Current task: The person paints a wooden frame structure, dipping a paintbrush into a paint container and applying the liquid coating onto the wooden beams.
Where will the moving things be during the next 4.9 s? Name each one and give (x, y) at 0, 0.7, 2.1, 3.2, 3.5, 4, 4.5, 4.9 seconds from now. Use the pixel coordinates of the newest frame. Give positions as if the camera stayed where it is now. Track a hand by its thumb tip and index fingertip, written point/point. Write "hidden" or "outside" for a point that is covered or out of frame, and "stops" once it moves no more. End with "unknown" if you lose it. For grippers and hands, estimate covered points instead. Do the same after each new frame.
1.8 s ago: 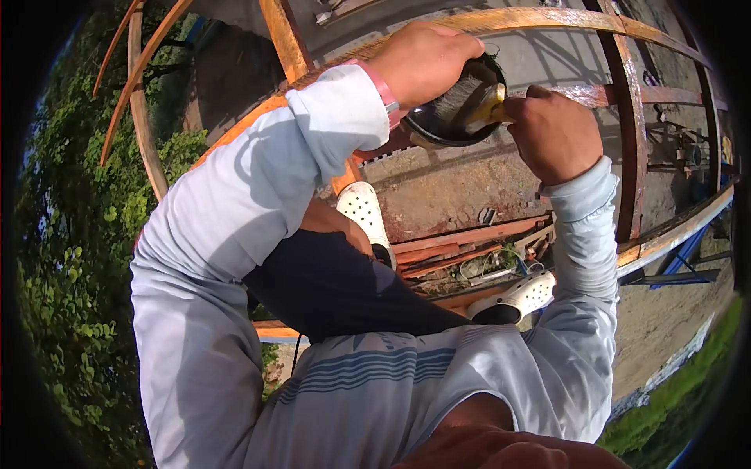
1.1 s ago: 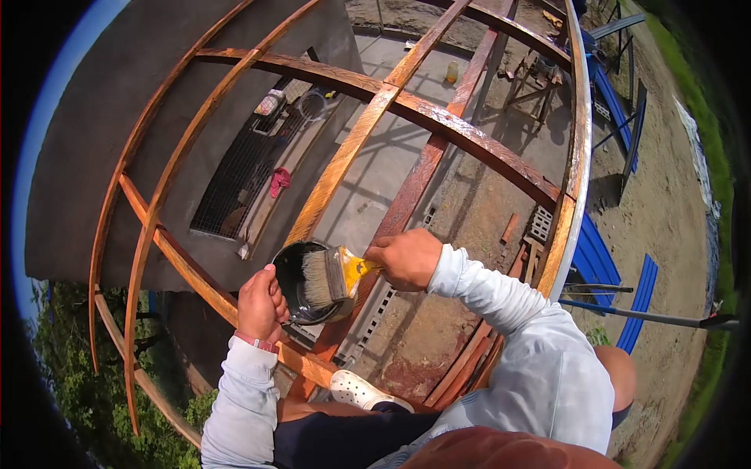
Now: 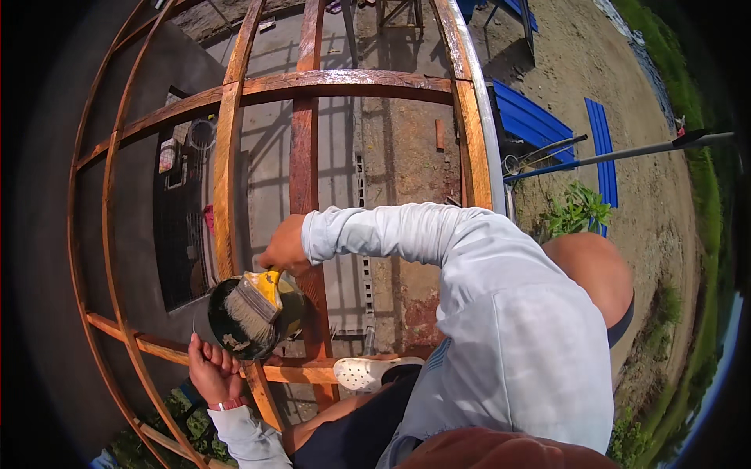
green paint bucket with wire handle: (252, 317) (248, 320) (239, 340) (255, 352) (254, 347) (261, 352) (264, 352) (263, 332)
yellow-handled paintbrush: (261, 298) (268, 293) (288, 265) (341, 176) (344, 311) (332, 166) (316, 134) (357, 292)
left hand: (190, 334)/(204, 357) (201, 333)/(214, 354) (189, 338)/(202, 361) (179, 400)/(199, 421) (179, 403)/(199, 422) (185, 412)/(204, 431) (187, 415)/(209, 438) (176, 403)/(198, 426)
right hand: (292, 266)/(277, 267) (305, 263)/(287, 262) (322, 261)/(307, 260) (360, 199)/(357, 195) (365, 320)/(361, 320) (351, 177)/(348, 176) (327, 153)/(326, 152) (371, 284)/(367, 285)

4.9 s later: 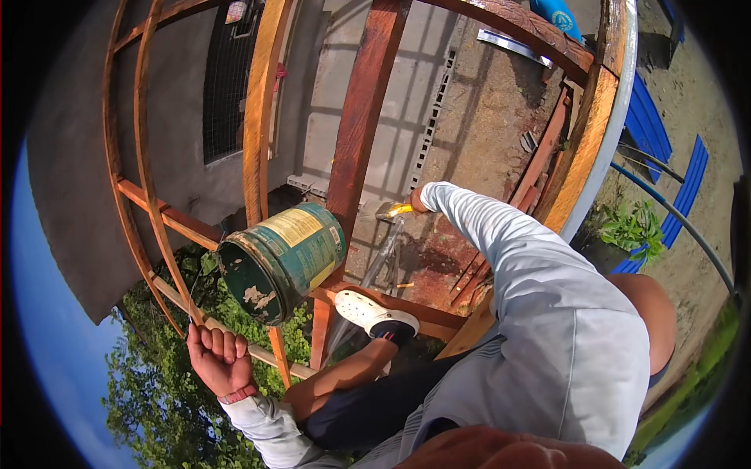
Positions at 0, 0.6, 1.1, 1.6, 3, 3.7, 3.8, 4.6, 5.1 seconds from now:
green paint bucket with wire handle: (282, 261) (277, 280) (262, 280) (269, 283) (258, 328) (260, 343) (257, 343) (236, 261) (225, 181)
yellow-handled paintbrush: (395, 210) (400, 123) (376, 191) outside (311, 66) (296, 225) (303, 153) outside outside
left hand: (188, 329)/(205, 353) (189, 334)/(205, 355) (187, 343)/(205, 363) (195, 342)/(213, 362) (202, 391)/(216, 404) (208, 388)/(220, 399) (206, 389)/(218, 400) (169, 313)/(186, 333) (77, 231)/(90, 281)
right hand: (412, 208)/(408, 206) (406, 146)/(404, 140) (410, 186)/(402, 181) outside/(388, 1) (319, 95)/(320, 96) (317, 219)/(312, 211) (325, 157)/(322, 145) outside unknown

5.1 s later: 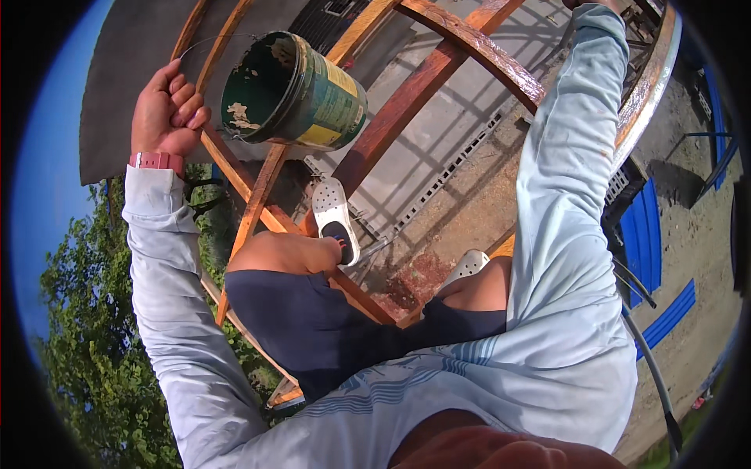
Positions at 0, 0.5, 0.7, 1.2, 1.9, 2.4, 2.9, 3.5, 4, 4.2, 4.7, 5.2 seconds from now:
green paint bucket with wire handle: (295, 94) (435, 31) (469, 34) (477, 51) outside outside (354, 32) (336, 33) (371, 14) outside outside outside
yellow-handled paintbrush: (546, 12) (548, 24) (549, 31) (533, 35) (515, 40) (547, 56) (521, 66) (499, 48) (523, 31) (496, 58) (581, 60) hidden
left hand: (180, 57)/(168, 90) outside outside (502, 1)/(506, 9) outside outside outside/(260, 12) (248, 3)/(245, 15) outside outside outside outside
right hand: outside (632, 62)/(631, 47) (600, 59)/(595, 41) (504, 48)/(507, 51) (553, 62)/(551, 47) (567, 70)/(553, 71) (535, 78)/(535, 76) (521, 57)/(522, 57) (529, 44)/(536, 48) (513, 70)/(517, 72) (606, 85)/(611, 88) (639, 55)/(648, 70)

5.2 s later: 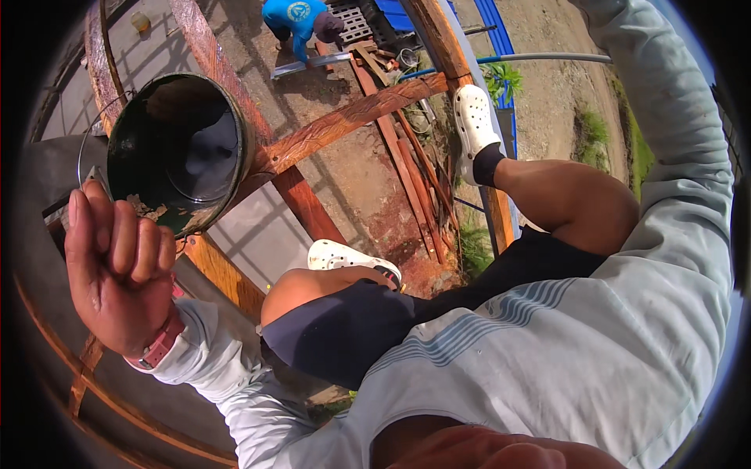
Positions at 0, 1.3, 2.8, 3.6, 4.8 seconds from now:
green paint bucket with wire handle: (182, 155) (229, 202) (248, 205) (262, 236) (277, 192)
yellow-handled paintbrush: hidden (222, 42) (303, 152) hidden (194, 73)
left hand: (78, 199)/(97, 241) (139, 431)/(222, 457) (152, 378)/(222, 405) (205, 448)/(268, 465) (306, 257)/(355, 285)
right hand: outside (238, 29)/(237, 29) (318, 127)/(307, 134) (325, 160)/(311, 170) (223, 76)/(214, 72)

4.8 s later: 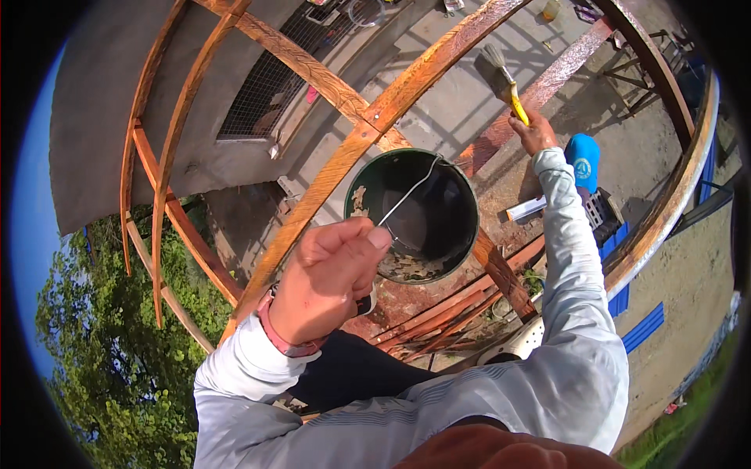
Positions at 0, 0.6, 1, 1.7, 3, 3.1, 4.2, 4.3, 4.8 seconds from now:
green paint bucket with wire handle: (412, 216) (405, 249) (381, 253) (248, 254) (265, 319) (276, 349) (320, 419) (322, 415) (311, 399)
yellow-handled paintbrush: (507, 89) (574, 235) (610, 424) (627, 425) (646, 382) (647, 380) hidden hidden hidden
left hand: (369, 244)/(354, 280) (416, 290)/(402, 304) (362, 268)/(358, 290) (216, 247)/(227, 253) (228, 314)/(239, 314) (234, 355)/(244, 353) (294, 439)/(303, 437) (297, 439)/(303, 435) (301, 437)/(306, 426)
right hand: (509, 118)/(511, 107) (558, 279)/(558, 272) (578, 446)/(579, 451) (615, 415)/(607, 423) (629, 382)/(623, 393) (632, 380)/(627, 389) unknown

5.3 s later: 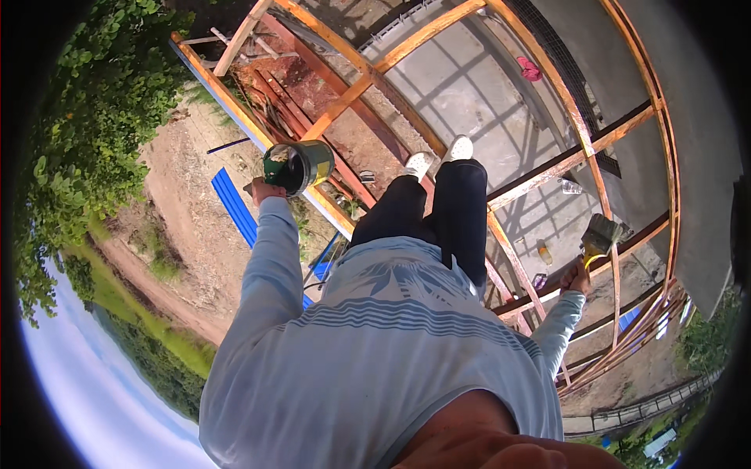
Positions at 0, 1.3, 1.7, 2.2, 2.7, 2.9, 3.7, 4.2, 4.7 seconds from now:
green paint bucket with wire handle: (298, 166) (317, 225) (320, 227) (352, 249) (357, 250) (349, 223) (308, 154) (305, 174) (324, 190)
yellow-handled paintbrush: (597, 243) (582, 119) (591, 141) (556, 53) (441, 12) (390, 50) (322, 103) (315, 120) (308, 135)
left hand: (263, 178)/(264, 176) (285, 251)/(294, 250) (297, 255)/(304, 253) (334, 280)/(340, 276) (339, 284)/(345, 282) (338, 257)/(344, 259) (294, 181)/(302, 181) (295, 200)/(302, 199) (316, 216)/(323, 214)
right hand: (581, 258)/(580, 260) (580, 140)/(577, 140) (586, 156)/(584, 160) (560, 68)/(558, 75) (455, 13)/(459, 16) (406, 41)/(406, 36) (328, 91)/(325, 89) (324, 105)/(326, 104) (300, 128)/(300, 128)

